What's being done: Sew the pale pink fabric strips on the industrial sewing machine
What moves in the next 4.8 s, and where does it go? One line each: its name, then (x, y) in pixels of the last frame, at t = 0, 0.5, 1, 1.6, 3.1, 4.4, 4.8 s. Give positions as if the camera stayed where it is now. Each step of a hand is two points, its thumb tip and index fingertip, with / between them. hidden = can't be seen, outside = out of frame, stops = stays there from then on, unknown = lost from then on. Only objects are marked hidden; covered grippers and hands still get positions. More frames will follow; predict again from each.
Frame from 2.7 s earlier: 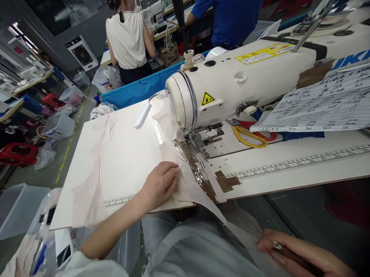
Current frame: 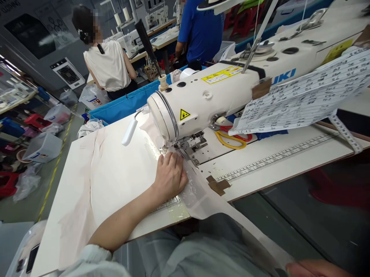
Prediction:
wooden-handled metal awl: hidden hidden hidden (240, 210) (232, 217) (236, 241) (211, 173)
pale pink fabric strip: (223, 206) (221, 202) (217, 195) (206, 187) (203, 191) (205, 215) (201, 179)
left hand: (184, 168)/(182, 156) (185, 171)/(184, 158) (185, 169)/(183, 158) (185, 169)/(183, 158) (180, 166)/(181, 156) (174, 153)/(176, 155) (176, 152)/(176, 155)

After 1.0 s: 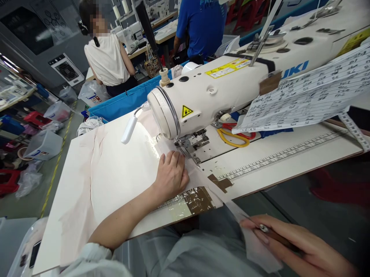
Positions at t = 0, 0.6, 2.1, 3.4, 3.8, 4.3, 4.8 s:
wooden-handled metal awl: hidden (242, 209) (234, 216) (239, 242) (213, 172) (192, 161) (191, 161)
pale pink fabric strip: (219, 194) (208, 186) (204, 190) (206, 214) (202, 178) (190, 178) (191, 179)
left hand: (186, 168)/(184, 156) (185, 167)/(184, 156) (181, 164)/(182, 154) (175, 151)/(177, 153) (177, 150)/(177, 153) stops

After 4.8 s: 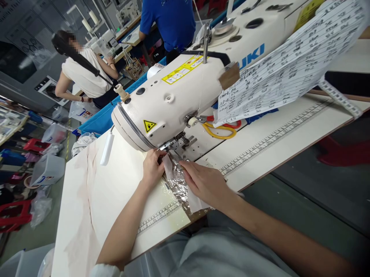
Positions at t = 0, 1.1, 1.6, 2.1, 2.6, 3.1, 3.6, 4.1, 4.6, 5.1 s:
wooden-handled metal awl: (180, 165) (253, 237) (252, 228) (222, 213) (211, 191) (203, 183) (194, 176) (191, 172) (187, 184) (197, 198)
pale pink fabric strip: (184, 183) (210, 200) (210, 201) (206, 211) (197, 201) (192, 195) (188, 194) (188, 193) (179, 192) (181, 195)
left hand: (165, 156)/(165, 156) (167, 163)/(173, 160) (168, 169)/(174, 158) (164, 168)/(173, 157) (163, 164)/(170, 156) (162, 164)/(170, 156) (163, 165)/(170, 157) (167, 165)/(169, 157) (167, 166)/(169, 156) (165, 154)/(166, 157)
right hand: (186, 169)/(179, 163) (253, 236)/(236, 230) (242, 229)/(228, 219) (216, 214)/(205, 211) (205, 191)/(203, 196) (199, 183)/(193, 183) (191, 177)/(189, 179) (189, 174)/(185, 173) (185, 186)/(177, 181) (195, 201)/(183, 195)

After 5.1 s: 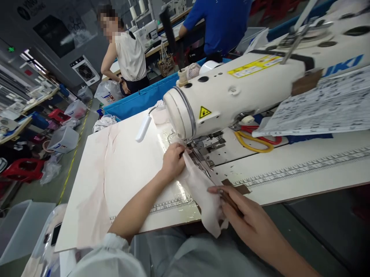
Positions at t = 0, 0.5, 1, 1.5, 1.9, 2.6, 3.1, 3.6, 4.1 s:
wooden-handled metal awl: (225, 198) (209, 162) (208, 162) (207, 161) (206, 160) (206, 160) (238, 205) (255, 219) (249, 214)
pale pink fabric strip: (202, 191) (197, 173) (196, 173) (195, 172) (195, 173) (195, 173) (214, 199) (217, 199) (219, 198)
left hand: (190, 150)/(190, 152) (189, 148)/(190, 153) (188, 148)/(190, 152) (189, 149)/(189, 152) (190, 149)/(190, 152) (186, 150)/(189, 152) (188, 159)/(197, 157) (196, 167)/(201, 157) (194, 167)/(199, 154)
right hand: (221, 199)/(209, 191) (215, 169)/(208, 163) (214, 168)/(207, 162) (215, 168)/(206, 162) (213, 168)/(205, 162) (212, 167)/(206, 161) (240, 206)/(229, 202) (263, 223)/(246, 211) (256, 218)/(238, 205)

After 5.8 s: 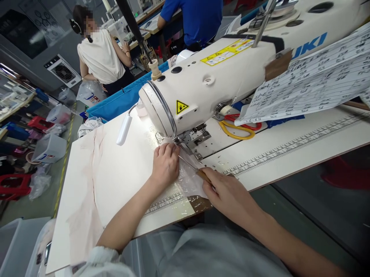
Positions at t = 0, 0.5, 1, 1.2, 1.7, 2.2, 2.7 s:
wooden-handled metal awl: (201, 174) (208, 179) (231, 179) (231, 179) (229, 178) (217, 185) (188, 164)
pale pink fabric strip: (189, 177) (193, 176) (196, 168) (196, 169) (190, 162) (171, 147) (159, 138)
left hand: (174, 157)/(179, 147) (186, 166)/(187, 154) (186, 169)/(188, 156) (188, 168)/(187, 156) (189, 169)/(188, 156) (186, 166)/(185, 153) (181, 160)/(182, 150)
right hand: (207, 178)/(199, 177) (214, 183)/(206, 182) (230, 181)/(228, 187) (230, 182)/(229, 188) (227, 182)/(220, 170) (213, 183)/(203, 176) (191, 171)/(187, 168)

